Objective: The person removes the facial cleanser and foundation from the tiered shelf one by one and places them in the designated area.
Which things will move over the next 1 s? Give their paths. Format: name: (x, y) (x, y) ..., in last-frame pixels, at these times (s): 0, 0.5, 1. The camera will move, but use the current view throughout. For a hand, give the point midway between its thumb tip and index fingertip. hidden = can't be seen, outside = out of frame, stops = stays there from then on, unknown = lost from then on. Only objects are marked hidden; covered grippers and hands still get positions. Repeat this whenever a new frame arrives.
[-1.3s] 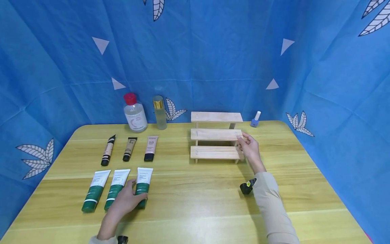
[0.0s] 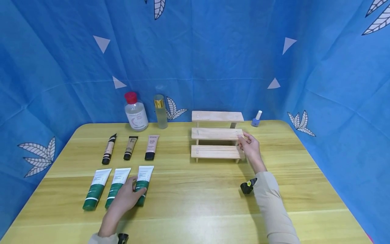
left hand: (143, 181) (140, 179) (142, 172)

